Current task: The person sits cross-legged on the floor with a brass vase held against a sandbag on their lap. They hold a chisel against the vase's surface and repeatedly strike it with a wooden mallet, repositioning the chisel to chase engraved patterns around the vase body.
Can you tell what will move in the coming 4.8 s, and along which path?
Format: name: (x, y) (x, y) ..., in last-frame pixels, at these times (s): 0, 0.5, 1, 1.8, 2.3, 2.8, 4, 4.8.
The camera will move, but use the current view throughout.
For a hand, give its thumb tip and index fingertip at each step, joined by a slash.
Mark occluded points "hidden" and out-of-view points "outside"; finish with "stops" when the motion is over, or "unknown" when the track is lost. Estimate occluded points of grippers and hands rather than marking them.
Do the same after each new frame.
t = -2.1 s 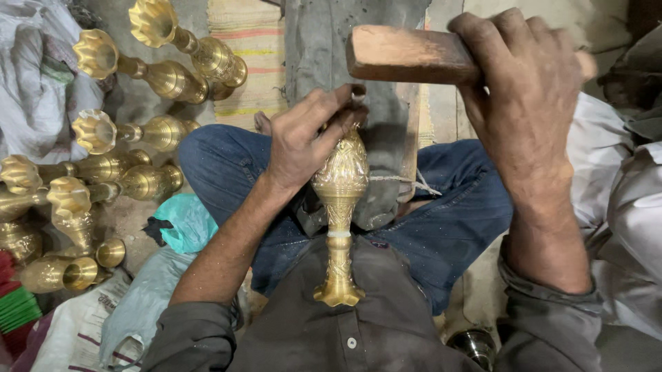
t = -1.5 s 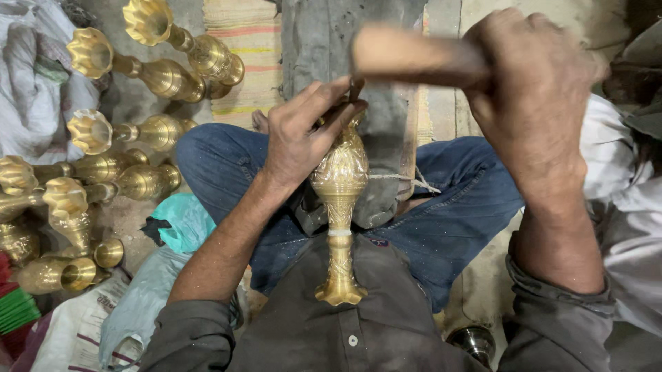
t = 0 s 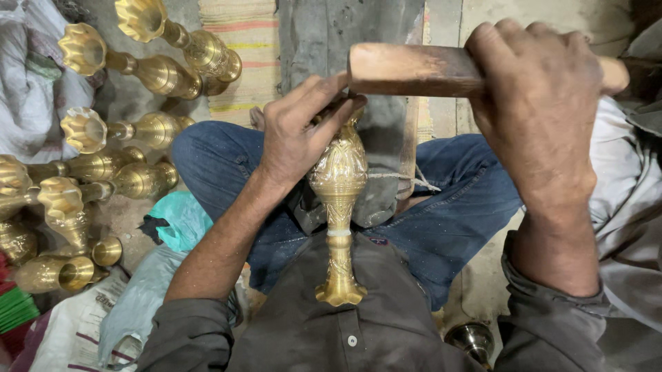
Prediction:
wooden mallet: (484, 72) (479, 62) (480, 54) (488, 62) (479, 49) (482, 55) (472, 68) (460, 69)
right hand: (486, 77)/(490, 60) (483, 79)/(496, 60) (488, 82)/(497, 60) (486, 75)/(500, 61) (483, 75)/(491, 56) (462, 72)/(481, 55) (460, 82)/(478, 63) (449, 78)/(462, 49)

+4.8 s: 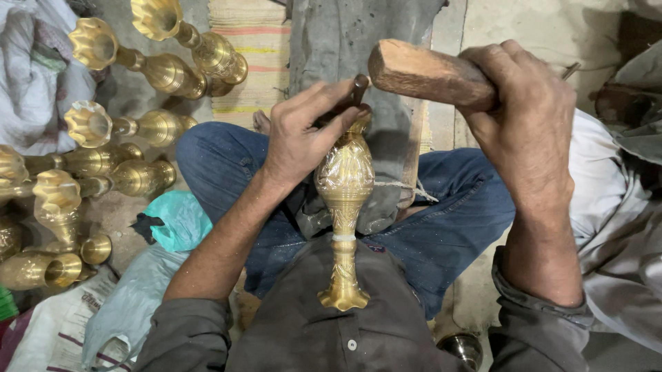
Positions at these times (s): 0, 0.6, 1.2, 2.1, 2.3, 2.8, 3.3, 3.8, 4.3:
wooden mallet: (468, 85) (479, 69) (472, 59) (461, 81) (459, 76) (466, 80) (473, 67) (460, 87) (465, 83)
right hand: (456, 92)/(471, 66) (457, 69)/(480, 55) (452, 75)/(476, 59) (460, 91)/(476, 73) (461, 86)/(474, 73) (462, 81)/(479, 66) (442, 81)/(481, 69) (465, 99)/(479, 83) (456, 90)/(474, 76)

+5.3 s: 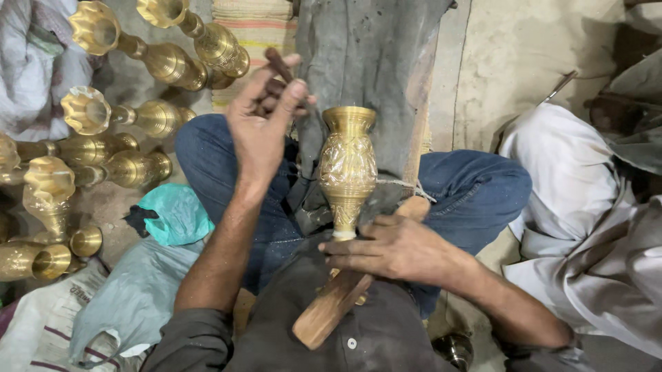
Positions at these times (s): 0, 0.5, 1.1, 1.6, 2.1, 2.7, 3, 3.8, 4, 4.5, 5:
wooden mallet: (360, 273) (351, 277) (473, 81) (491, 84) (496, 89) (491, 79) (495, 69) (491, 79) (492, 83) (477, 79) (496, 83)
dark metal chisel: (291, 81) (361, 100) (357, 101) (362, 102) (364, 102) (366, 98) stops
left hand: (298, 87)/(291, 57) (370, 113)/(370, 75) (356, 115)/(357, 85) (367, 115)/(365, 81) (369, 113)/(366, 79) stops
right hand: (370, 265)/(334, 257) (360, 269)/(334, 262) (470, 82)/(480, 58) (495, 97)/(502, 81) (491, 91)/(506, 74) (493, 91)/(510, 72) (489, 94)/(505, 72) (494, 97)/(512, 74) (485, 94)/(502, 76) (472, 88)/(493, 69) (495, 95)/(505, 75)

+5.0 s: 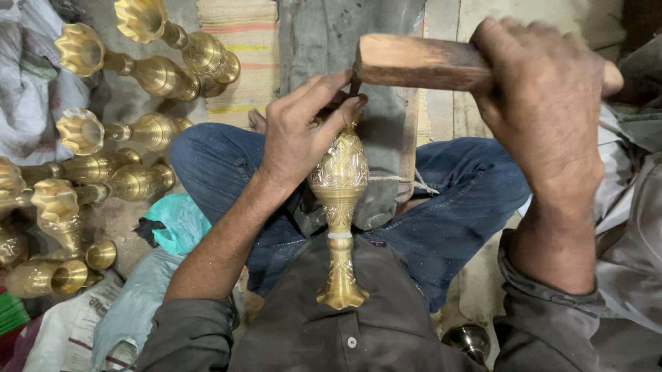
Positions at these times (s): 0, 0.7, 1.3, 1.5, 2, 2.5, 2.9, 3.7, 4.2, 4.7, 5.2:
wooden mallet: (484, 68) (473, 72) (469, 77) (465, 78) (465, 75) (458, 85) (460, 77) (453, 45) (460, 41) (453, 42) (450, 45)
left hand: (358, 107)/(350, 72) (358, 108)/(351, 70) (362, 106)/(354, 70) (362, 107)/(357, 70) (361, 107)/(356, 70) (364, 110)/(361, 71) (365, 112)/(364, 73) (347, 110)/(341, 81) (349, 105)/(344, 75) stops
right hand: (485, 80)/(493, 59) (464, 76)/(483, 62) (465, 80)/(485, 69) (467, 90)/(483, 70) (457, 86)/(478, 71) (457, 102)/(474, 78) (458, 100)/(473, 81) (450, 49)/(455, 27) (462, 54)/(477, 38) (442, 64)/(455, 39) (449, 68)/(464, 44)

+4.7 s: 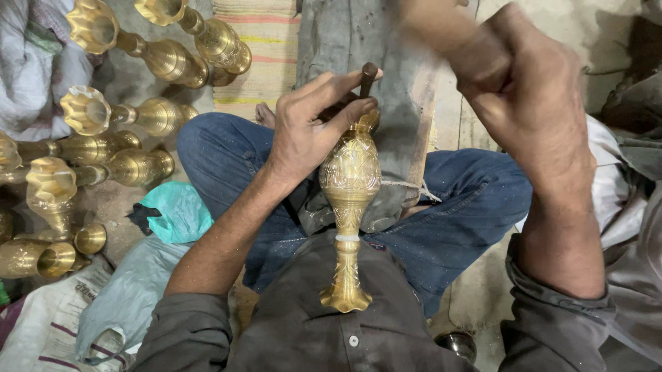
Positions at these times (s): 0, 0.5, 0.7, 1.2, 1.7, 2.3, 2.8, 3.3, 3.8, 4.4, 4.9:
wooden mallet: (480, 54) (475, 57) (482, 55) (477, 74) (476, 70) (474, 78) (483, 65) (390, 194) (359, 277) (463, 98) (492, 77)
dark metal chisel: (364, 92) (364, 92) (365, 92) (365, 94) (367, 93) (365, 95) (365, 95) (298, 79) (315, 86) (360, 103) (364, 107)
left hand: (364, 107)/(362, 73) (366, 107)/(365, 72) (367, 110)/(366, 72) (368, 107)/(369, 70) (366, 107)/(367, 75) (365, 108)/(368, 73) (361, 111)/(367, 77) (311, 85)/(308, 55) (323, 91)/(316, 57) (363, 115)/(361, 79) (370, 120)/(368, 87)
right hand: (465, 75)/(483, 52) (470, 80)/(489, 57) (462, 77)/(489, 53) (479, 82)/(489, 65) (470, 79)/(487, 69) (474, 79)/(489, 70) (454, 80)/(490, 66) (417, 184)/(388, 163) (369, 266)/(342, 257) (455, 117)/(465, 76) (471, 82)/(498, 57)

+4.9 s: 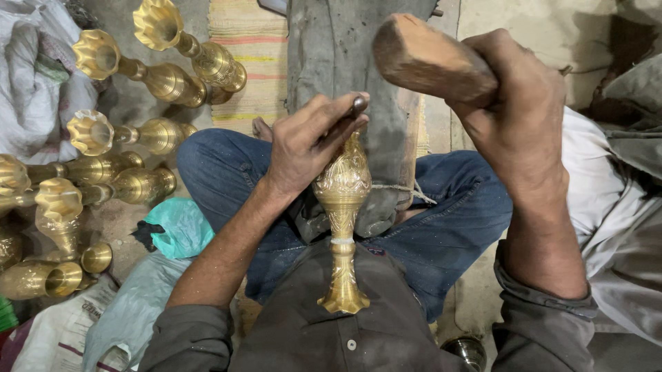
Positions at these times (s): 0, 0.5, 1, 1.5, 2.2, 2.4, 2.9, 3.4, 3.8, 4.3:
wooden mallet: (468, 79) (467, 85) (474, 89) (466, 82) (466, 79) (470, 86) (461, 72) (456, 72) (458, 62) (459, 63)
dark metal chisel: (353, 115) (353, 111) (353, 111) (354, 108) (353, 106) (351, 109) (352, 104) (351, 102) (350, 98) (350, 105)
right hand: (449, 84)/(470, 60) (461, 84)/(481, 74) (461, 88)/(482, 78) (455, 82)/(476, 73) (453, 84)/(473, 70) (451, 84)/(476, 69) (454, 89)/(473, 65) (455, 84)/(471, 67) (449, 75)/(466, 56) (454, 78)/(470, 54)

